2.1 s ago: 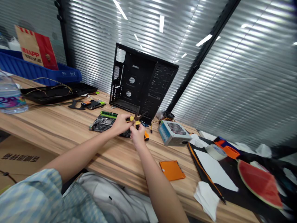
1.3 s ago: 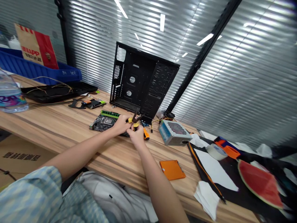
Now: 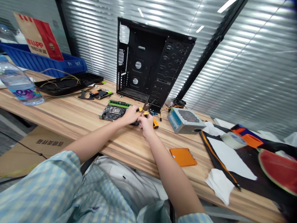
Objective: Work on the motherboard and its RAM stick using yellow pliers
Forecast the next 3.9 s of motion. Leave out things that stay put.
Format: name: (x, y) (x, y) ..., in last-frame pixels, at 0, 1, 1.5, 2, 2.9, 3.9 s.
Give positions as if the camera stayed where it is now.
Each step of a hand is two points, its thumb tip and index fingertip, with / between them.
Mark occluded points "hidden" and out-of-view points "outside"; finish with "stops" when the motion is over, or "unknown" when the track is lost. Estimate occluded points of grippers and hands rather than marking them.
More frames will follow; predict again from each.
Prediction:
yellow-handled pliers: (144, 111) (144, 111) (146, 110) (157, 112) (148, 114) (137, 120)
left hand: (142, 112)/(141, 116) (143, 113)/(142, 116) (143, 113)/(143, 115) (145, 119)/(145, 117) (136, 111)/(131, 106) (136, 113)/(131, 107)

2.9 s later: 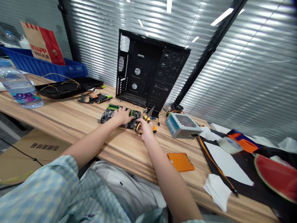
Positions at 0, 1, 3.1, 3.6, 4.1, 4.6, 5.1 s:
yellow-handled pliers: (146, 118) (136, 124) hidden hidden hidden (137, 120) (138, 119)
left hand: (135, 116)/(130, 110) (135, 118)/(130, 111) (133, 116)/(127, 107) (132, 117)/(128, 108) (134, 117)/(128, 109) (134, 122)/(131, 112) (133, 124)/(133, 114)
right hand: (138, 120)/(142, 119) (130, 123)/(132, 125) unknown

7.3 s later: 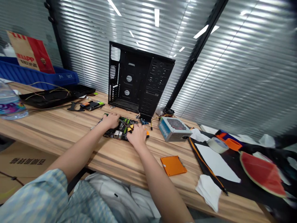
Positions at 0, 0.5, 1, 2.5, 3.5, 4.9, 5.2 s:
left hand: (118, 121)/(120, 117) (116, 122)/(120, 117) (118, 123)/(121, 117) (121, 125)/(122, 118) (121, 121)/(119, 114) (119, 121)/(120, 113) (115, 118)/(117, 112)

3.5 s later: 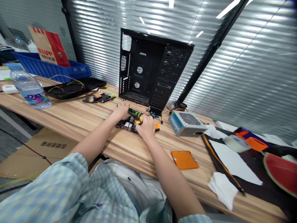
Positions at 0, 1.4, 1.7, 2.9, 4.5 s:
left hand: (131, 113)/(129, 106) (129, 113)/(130, 105) (126, 110)/(127, 104) (130, 112)/(133, 106) unknown

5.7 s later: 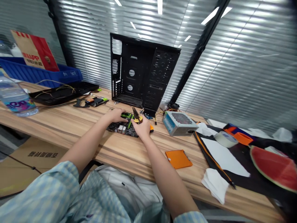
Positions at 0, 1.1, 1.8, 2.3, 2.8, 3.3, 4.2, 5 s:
yellow-handled pliers: (138, 118) (141, 118) (146, 117) (147, 117) (147, 117) (147, 117) (147, 117) (143, 115)
right hand: (132, 119)/(136, 120) (134, 119)/(138, 120) (140, 116)/(144, 116) (139, 115)/(143, 116) (139, 114)/(144, 116) (140, 114)/(143, 116) (141, 118)/(143, 117) (136, 119)/(140, 117)

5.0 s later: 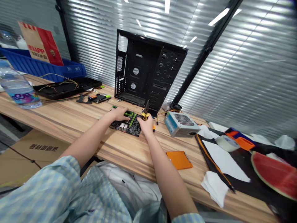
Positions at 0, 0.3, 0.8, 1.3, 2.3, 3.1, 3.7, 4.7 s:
yellow-handled pliers: (145, 114) (144, 114) (143, 113) (139, 113) (133, 115) (131, 119) (135, 120) (142, 115)
left hand: (131, 120)/(129, 111) (131, 120)/(129, 111) (131, 120)/(128, 112) (130, 120)/(129, 112) (129, 120)/(129, 112) (129, 120)/(128, 113) (130, 120)/(128, 112) (127, 115)/(126, 109)
right hand: (139, 117)/(142, 116) (138, 118)/(143, 117) (137, 119)/(141, 117) (135, 120)/(138, 115) (133, 122)/(134, 115) (133, 124)/(132, 118) (141, 120)/(137, 119) (142, 118)/(144, 115)

